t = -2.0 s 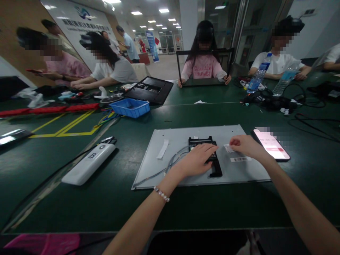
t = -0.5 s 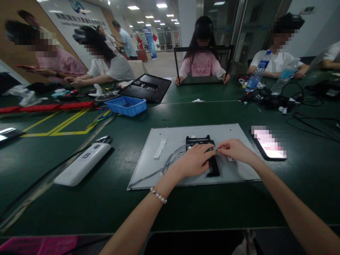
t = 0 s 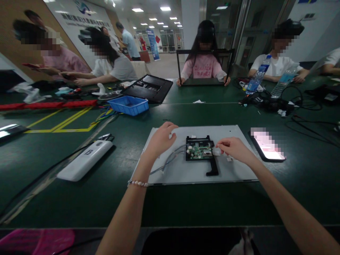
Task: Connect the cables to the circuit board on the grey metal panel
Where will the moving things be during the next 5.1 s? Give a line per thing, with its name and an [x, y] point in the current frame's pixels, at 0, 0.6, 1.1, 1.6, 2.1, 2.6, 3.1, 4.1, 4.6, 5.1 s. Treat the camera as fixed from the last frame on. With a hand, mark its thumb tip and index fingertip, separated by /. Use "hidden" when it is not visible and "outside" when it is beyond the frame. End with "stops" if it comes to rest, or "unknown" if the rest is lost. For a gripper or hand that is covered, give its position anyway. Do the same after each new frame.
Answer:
long white tape strip: [160, 148] [160, 149] [171, 156] [171, 157] [171, 157] [174, 160] [175, 160] [175, 160] [175, 160] [173, 158]
left hand: [175, 136]/[180, 129] [165, 142]/[165, 142] [167, 148]/[167, 147] [167, 154]/[170, 153] [172, 145]/[174, 146] [173, 160]/[168, 159] [170, 158]/[168, 158] [167, 156]/[166, 159] [171, 153]/[166, 156] [172, 146]/[168, 147]
right hand: [218, 146]/[216, 149] [217, 145]/[214, 147] [198, 161]/[190, 150] [181, 193]/[174, 171] [179, 194]/[174, 174] [179, 191]/[173, 174] [181, 189]/[177, 173] [182, 189]/[178, 175] [187, 178]/[180, 167] [221, 144]/[216, 142]

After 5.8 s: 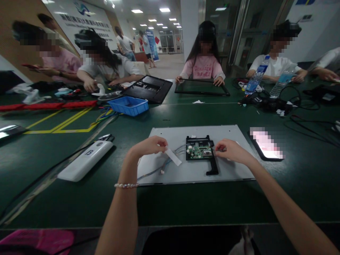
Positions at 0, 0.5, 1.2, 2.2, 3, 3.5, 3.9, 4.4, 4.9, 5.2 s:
long white tape strip: [173, 157] [166, 149] hidden [162, 144] stops
small white tape piece: [216, 152] [226, 145] [224, 145] hidden hidden hidden hidden hidden hidden hidden
small white tape piece: [193, 137] [193, 137] [193, 137] [193, 137] [193, 137] [193, 137] [193, 137] [193, 137] [193, 137] [219, 137]
left hand: [166, 151]/[166, 152] [160, 144]/[162, 145] [188, 139]/[190, 132] [219, 134]/[218, 136] [198, 146]/[194, 126] [191, 159]/[192, 130] [192, 159]/[193, 132] stops
right hand: [217, 153]/[216, 152] [230, 143]/[227, 141] [225, 144]/[222, 142] [234, 137]/[227, 130] [219, 146]/[217, 133] [217, 148]/[214, 137] [227, 140]/[224, 136] [225, 147]/[222, 141] [226, 139]/[224, 137] [222, 139]/[219, 138]

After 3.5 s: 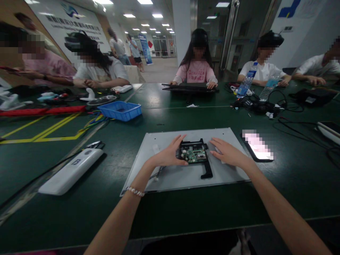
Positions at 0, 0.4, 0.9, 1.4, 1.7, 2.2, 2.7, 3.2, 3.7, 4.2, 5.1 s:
small white tape piece: [188, 141] [188, 141] [188, 141] [188, 141] [214, 141] [212, 139] hidden hidden hidden hidden [196, 141]
right hand: [212, 153]/[209, 141] [221, 144]/[218, 140] [220, 151]/[217, 145] [221, 143]/[218, 141] [216, 143]/[214, 142] [214, 140]/[211, 140] [197, 142]/[196, 144] [198, 143]/[195, 144] [199, 142]/[195, 143] [199, 143]/[195, 143] [222, 146]/[217, 141]

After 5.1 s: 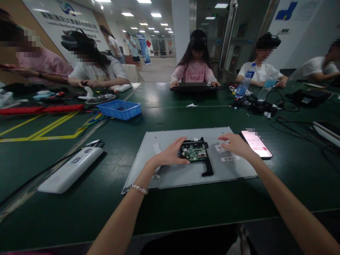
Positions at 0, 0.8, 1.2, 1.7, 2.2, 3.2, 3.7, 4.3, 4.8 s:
long white tape strip: [157, 149] [157, 149] [157, 149] [157, 149] [157, 149] [164, 150] [168, 161] [171, 165] [169, 165]
left hand: [188, 163]/[187, 137] [196, 158]/[200, 139] [206, 164]/[212, 154] [205, 165]/[211, 156] [203, 161]/[209, 151] [156, 142]/[157, 140] [164, 151]/[166, 151] [171, 165]/[171, 161] [169, 166]/[170, 161]
right hand: [222, 144]/[217, 139] [215, 150]/[214, 149] [211, 152]/[211, 151] [210, 154]/[208, 153] [212, 152]/[210, 153] [212, 153]/[209, 153] [211, 153]/[206, 153] [207, 156]/[201, 152] [172, 179]/[172, 172]

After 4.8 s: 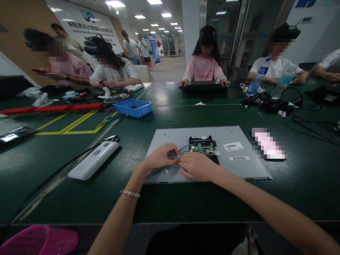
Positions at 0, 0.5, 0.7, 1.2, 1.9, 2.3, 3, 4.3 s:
left hand: [177, 161]/[178, 156] [176, 156]/[181, 146] [175, 153]/[181, 145] [175, 152]/[177, 148] [177, 155]/[175, 154] [176, 153]/[175, 154] [173, 151]/[172, 152] [172, 147]/[175, 147]
right hand: [180, 173]/[180, 167] [177, 181]/[175, 169] [176, 181]/[175, 169] [176, 180]/[176, 169] [176, 176]/[176, 167] [176, 178]/[177, 169] [177, 179]/[179, 172] [221, 152]/[217, 148]

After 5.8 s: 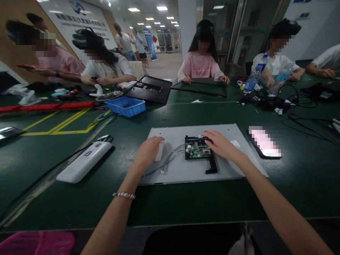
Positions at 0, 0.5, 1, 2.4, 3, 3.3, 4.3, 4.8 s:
small white tape piece: [200, 136] [201, 136] [218, 134] [218, 134] [218, 134] [217, 134] [214, 134] hidden
left hand: [159, 143]/[166, 140] [161, 143]/[167, 140] [162, 143]/[167, 140] [166, 144]/[170, 138] [195, 143]/[192, 131] [194, 143]/[191, 133] stops
right hand: [207, 141]/[201, 135] [204, 143]/[200, 135] [222, 135]/[219, 137] [229, 144]/[226, 143] [221, 138]/[217, 133] [220, 137]/[217, 136] [216, 134]/[211, 133] [204, 138]/[200, 138]

